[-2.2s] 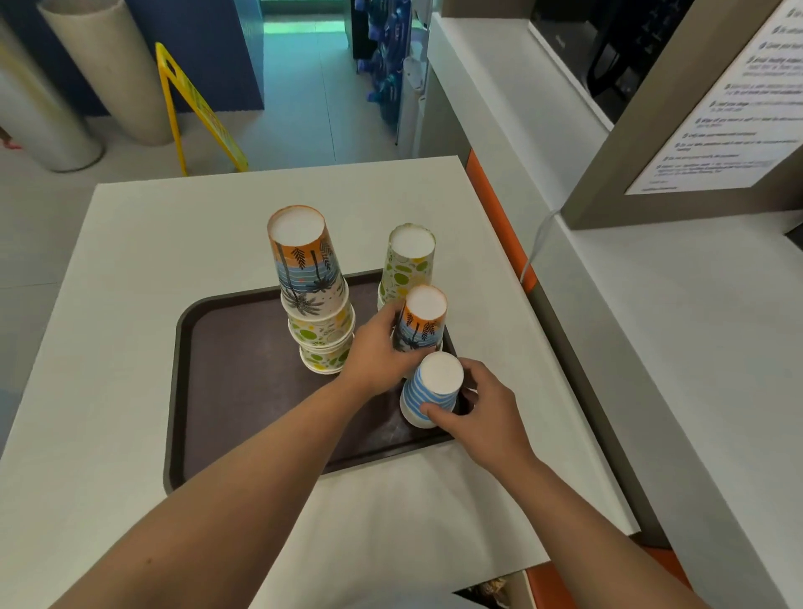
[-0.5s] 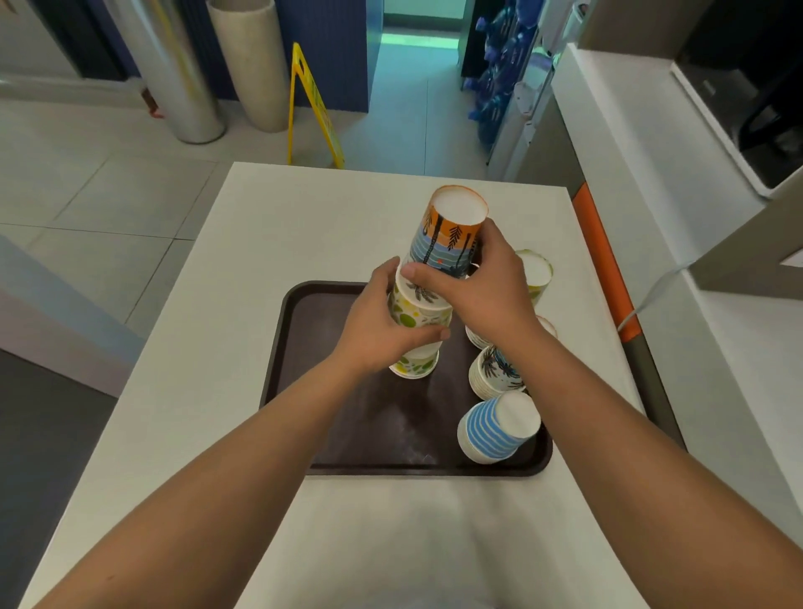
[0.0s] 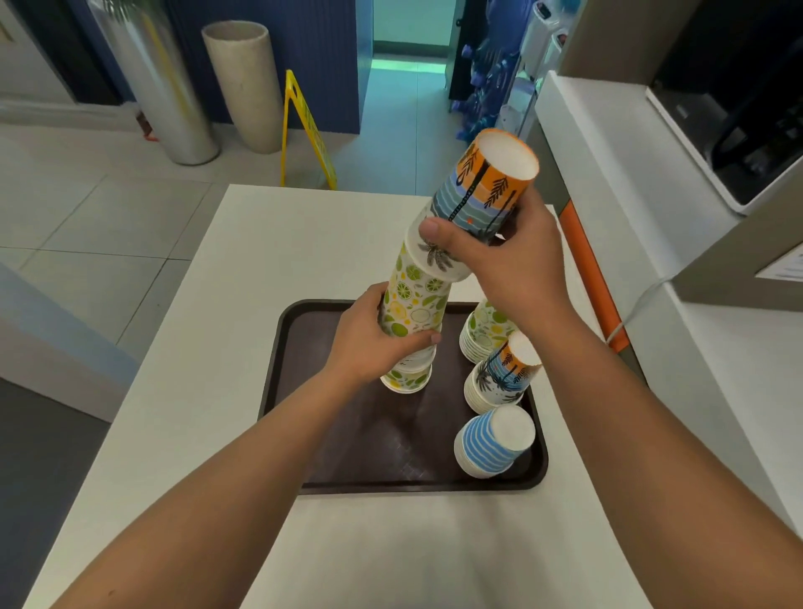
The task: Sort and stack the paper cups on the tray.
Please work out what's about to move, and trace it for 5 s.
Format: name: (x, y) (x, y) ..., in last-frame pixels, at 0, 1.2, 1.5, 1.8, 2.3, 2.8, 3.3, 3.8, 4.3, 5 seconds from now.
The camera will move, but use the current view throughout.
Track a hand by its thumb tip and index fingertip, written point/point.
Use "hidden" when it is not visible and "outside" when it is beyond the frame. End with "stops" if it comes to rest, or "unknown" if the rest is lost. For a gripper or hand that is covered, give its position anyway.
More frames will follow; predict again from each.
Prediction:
nested palm-print paper cups: (473, 203) (518, 371) (516, 370) (512, 363) (516, 356) hidden hidden hidden hidden hidden
nested citrus-print paper cups: (415, 296) (523, 266) (508, 295) (507, 293) (508, 287) hidden hidden hidden hidden hidden
nested blue zigzag paper cups: hidden (411, 319) (411, 319) (411, 319) (411, 319) (411, 319) (413, 307) (431, 277) (511, 266) (511, 436)
nested palm-print paper cups: hidden hidden hidden hidden hidden (405, 360) (405, 360) (397, 337) (395, 284) (515, 309)
left hand: (439, 334)/(404, 288) (547, 303)/(506, 260) (525, 331)/(496, 297) (524, 326)/(494, 296) (520, 321)/(470, 276) (475, 244)/(444, 199) (408, 366)/(360, 307) (418, 363)/(394, 324) (422, 320)/(390, 284) (538, 358)/(510, 301)
right hand: (426, 219)/(474, 179) (498, 388)/(529, 347) (500, 387)/(529, 344) (498, 377)/(525, 338) (499, 369)/(536, 324) (430, 326)/(468, 266) (387, 315)/(410, 286) (401, 280)/(430, 249) (478, 265)/(510, 238) (485, 451)/(522, 409)

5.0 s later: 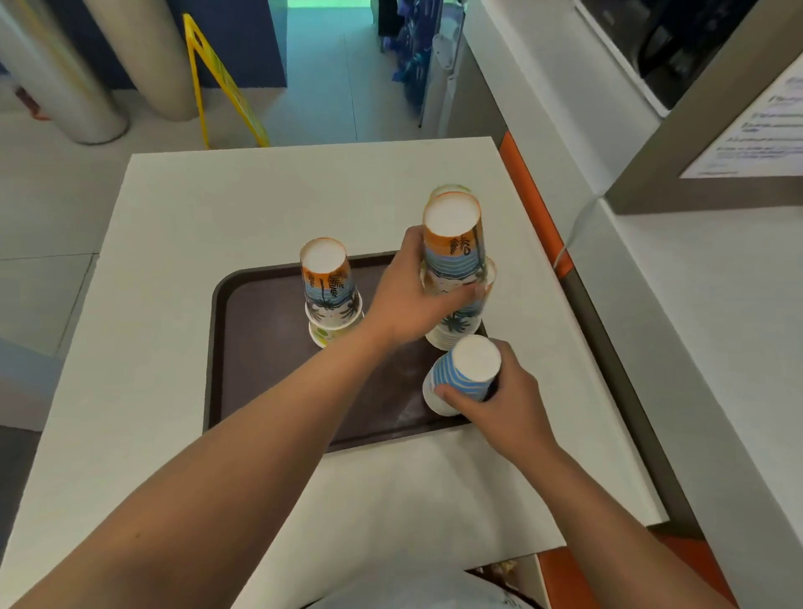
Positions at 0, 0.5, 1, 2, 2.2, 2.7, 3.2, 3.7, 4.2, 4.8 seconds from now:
stack of blue zigzag paper cups: (457, 379) (478, 366) (477, 362) (474, 368) stops
tall stack of palm-print paper cups: (457, 316) (467, 297) (466, 296) (459, 305) stops
nested blue zigzag paper cups: (463, 372) (484, 360) (482, 356) hidden hidden hidden hidden hidden hidden hidden
nested palm-print paper cups: (453, 245) (467, 288) (464, 290) hidden hidden hidden hidden hidden hidden hidden
nested palm-print paper cups: (330, 284) (330, 284) (330, 284) (322, 278) (332, 273) (358, 216) (490, 232) (467, 290) (474, 290) (473, 286)
nested citrus-print paper cups: (334, 333) (334, 333) (334, 333) (334, 333) (333, 335) (349, 311) (370, 266) (397, 163) (453, 212) (448, 222)
left hand: (477, 290)/(444, 236) (480, 324)/(461, 277) (477, 325)/(455, 276) (346, 351)/(293, 306) (357, 347)/(326, 306) (373, 342)/(338, 309) (395, 303)/(361, 273) (434, 213)/(388, 185) (472, 251)/(434, 214) (462, 258)/(434, 231)
right hand: (437, 390)/(468, 344) (458, 375)/(488, 331) (458, 377)/(483, 327) (302, 277)/(326, 247) (311, 257)/(335, 239) (342, 194)/(374, 185) (470, 220)/(513, 182) (452, 294)/(475, 258) stops

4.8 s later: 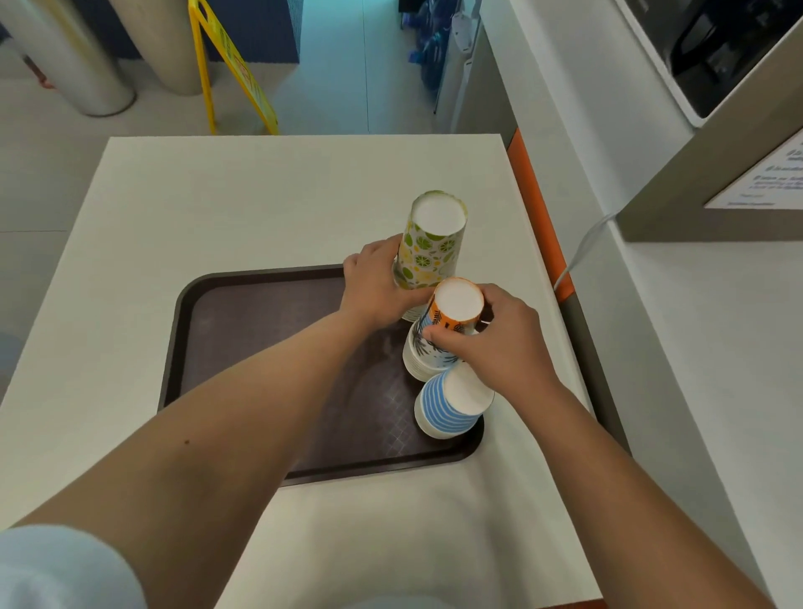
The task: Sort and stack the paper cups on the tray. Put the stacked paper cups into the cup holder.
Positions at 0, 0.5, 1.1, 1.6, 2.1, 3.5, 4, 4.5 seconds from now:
stack of blue zigzag paper cups: (452, 402) (452, 402) (454, 395) (464, 393) (459, 396) (768, 384) (737, 342) (750, 315)
tall stack of palm-print paper cups: (439, 337) (439, 337) (445, 324) (397, 342) (400, 338) (526, 307) (469, 343) (447, 369)
left hand: (441, 284)/(416, 247) (432, 294)/(385, 231) (472, 345)/(460, 280) (420, 361)/(404, 300) (414, 388)/(404, 318) (566, 358)/(540, 286) (510, 396)/(483, 333) (478, 416)/(457, 353)
right hand: (426, 327)/(455, 287) (424, 332)/(452, 289) (422, 416)/(466, 368) (429, 398)/(473, 367) (408, 415)/(466, 373) (786, 397)/outside (756, 346)/(799, 332) (777, 311)/outside

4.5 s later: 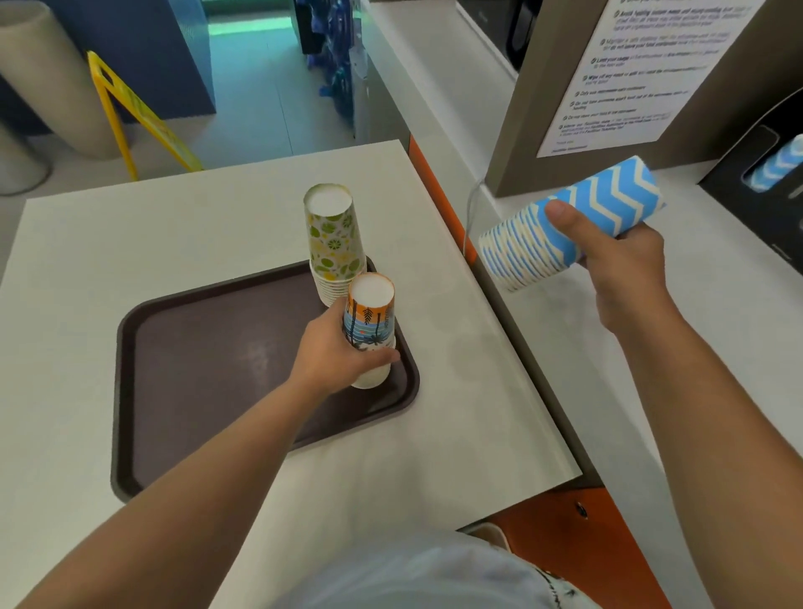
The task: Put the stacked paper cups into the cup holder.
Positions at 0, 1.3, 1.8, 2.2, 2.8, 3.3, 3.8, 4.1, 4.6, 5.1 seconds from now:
stack of blue zigzag paper cups: (571, 224) (594, 240) (582, 253) (776, 193) outside outside outside outside outside outside
tall stack of palm-print paper cups: (369, 326) (391, 307) (400, 295) (456, 276) (477, 244) (478, 251) (478, 252) (475, 249) (480, 245) (483, 243)
left hand: (398, 355)/(372, 310) (424, 312)/(402, 301) (435, 302)/(409, 280) (492, 282)/(464, 268) (513, 250)/(486, 238) (515, 258)/(488, 245) (517, 257)/(484, 243) (509, 253)/(483, 240) (514, 250)/(487, 236) (520, 248)/(491, 234)
right hand: (555, 204)/(582, 197) (580, 216)/(605, 214) (573, 227)/(586, 229) (786, 144)/(794, 169) outside outside outside outside outside (787, 95)/outside

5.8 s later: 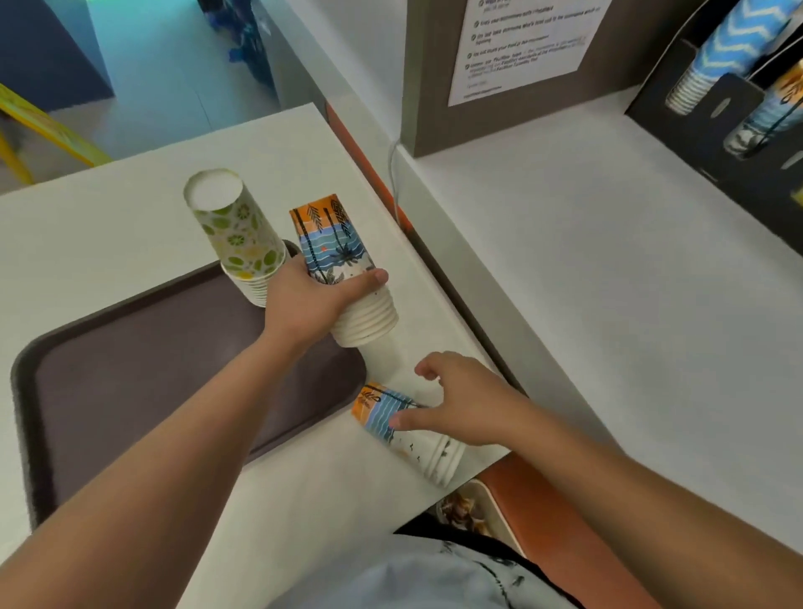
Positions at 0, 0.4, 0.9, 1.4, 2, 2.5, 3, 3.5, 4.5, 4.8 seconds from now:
tall stack of palm-print paper cups: (343, 269) (322, 293) (332, 270) (547, 107) outside outside outside outside stops
short stack of palm-print paper cups: (408, 433) (401, 427) (435, 361) outside outside outside outside hidden hidden hidden
left hand: (383, 274)/(359, 259) (350, 300)/(327, 283) (364, 276)/(338, 258) (627, 88)/(576, 81) outside outside outside outside/(778, 22) (245, 218)/(198, 174) (227, 187)/(201, 162)
right hand: (392, 424)/(414, 366) (387, 473)/(412, 409) (401, 377)/(426, 359) (773, 50)/(791, 58) outside outside outside outside (215, 282)/(228, 207) (207, 261)/(234, 194)

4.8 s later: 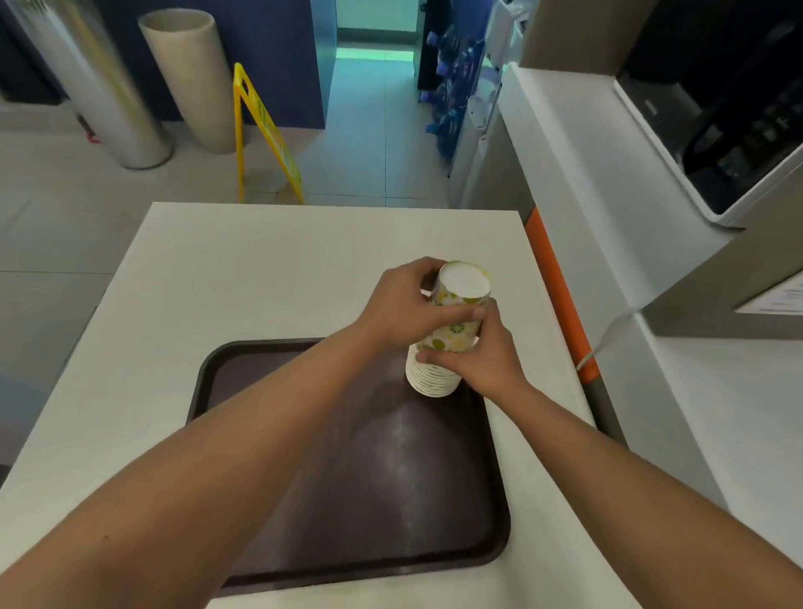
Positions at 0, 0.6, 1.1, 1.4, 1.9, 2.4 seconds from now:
stack of citrus-print paper cups: (448, 329) (473, 317) (697, 315) outside hidden outside
left hand: (482, 311)/(456, 271) (457, 334)/(424, 281) (666, 449)/(617, 335) outside outside outside
right hand: (417, 356)/(461, 300) (439, 323)/(473, 291) (724, 321)/(742, 288) outside unknown

